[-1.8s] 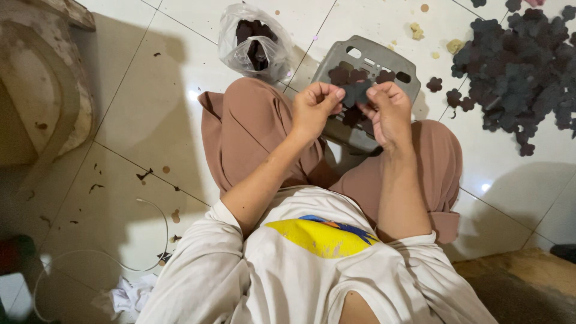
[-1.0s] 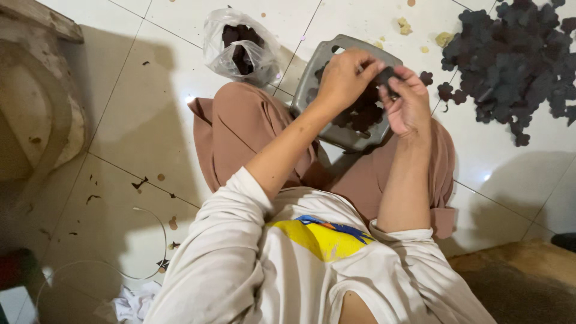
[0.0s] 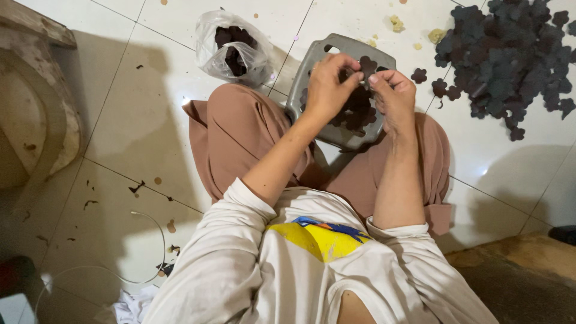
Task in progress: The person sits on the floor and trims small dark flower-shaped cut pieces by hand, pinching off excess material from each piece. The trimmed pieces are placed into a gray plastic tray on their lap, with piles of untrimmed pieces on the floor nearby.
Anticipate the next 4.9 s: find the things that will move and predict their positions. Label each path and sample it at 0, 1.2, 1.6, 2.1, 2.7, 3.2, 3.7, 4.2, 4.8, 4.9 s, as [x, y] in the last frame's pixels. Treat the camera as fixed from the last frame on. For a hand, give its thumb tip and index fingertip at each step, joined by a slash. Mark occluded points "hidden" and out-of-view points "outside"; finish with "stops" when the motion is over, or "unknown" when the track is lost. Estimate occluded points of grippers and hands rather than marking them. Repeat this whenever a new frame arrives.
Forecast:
dark flower-shaped cutout: [367, 67] [360, 79] [363, 79] [371, 85] [402, 81] [430, 77] stops
dark flower-shaped cutout: hidden hidden hidden hidden hidden [355, 90] [352, 92] [356, 85] [378, 77] [401, 74]
small stack of dark flower cutouts: hidden hidden hidden hidden hidden [352, 91] [350, 92] [350, 86] [352, 73] [343, 63]
left hand: [359, 73]/[355, 66] [353, 82]/[347, 80] [353, 82]/[350, 81] [351, 83]/[346, 80] [346, 95]/[346, 93] [351, 89]/[347, 87] [347, 92]/[343, 90] [345, 81]/[344, 82] [341, 70]/[344, 72] [336, 66]/[339, 69]
right hand: [372, 77]/[374, 80] [366, 81]/[366, 82] [362, 77]/[365, 77] [368, 83]/[376, 76] [406, 53]/[410, 49] [355, 86]/[357, 83] [351, 89]/[355, 86] [365, 84]/[366, 77] [388, 66]/[392, 61] [400, 67]/[403, 59]

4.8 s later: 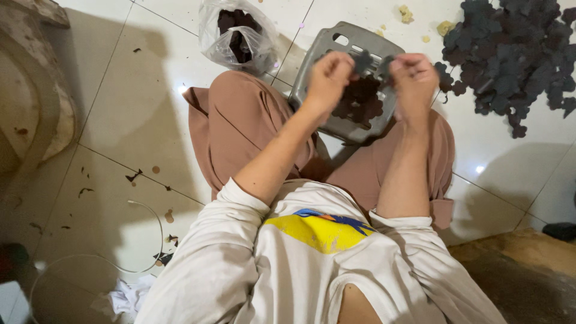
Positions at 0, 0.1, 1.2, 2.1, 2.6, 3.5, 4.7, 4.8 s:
dark flower-shaped cutout: [387, 67] [411, 65] hidden hidden hidden hidden hidden hidden
small stack of dark flower cutouts: [361, 62] [352, 52] [369, 67] [358, 79] stops
left hand: [349, 59]/[352, 61] [345, 54]/[347, 57] [361, 72]/[359, 69] [353, 80]/[349, 78] [350, 81]/[346, 80] [347, 79]/[342, 79] [343, 77]/[342, 73] [346, 79]/[345, 73]
right hand: [398, 56]/[402, 51] [410, 57]/[414, 49] [364, 72]/[368, 74] [360, 81]/[362, 78] [355, 78]/[357, 79] [357, 79]/[358, 70] [369, 71]/[369, 69] [361, 75]/[361, 73]

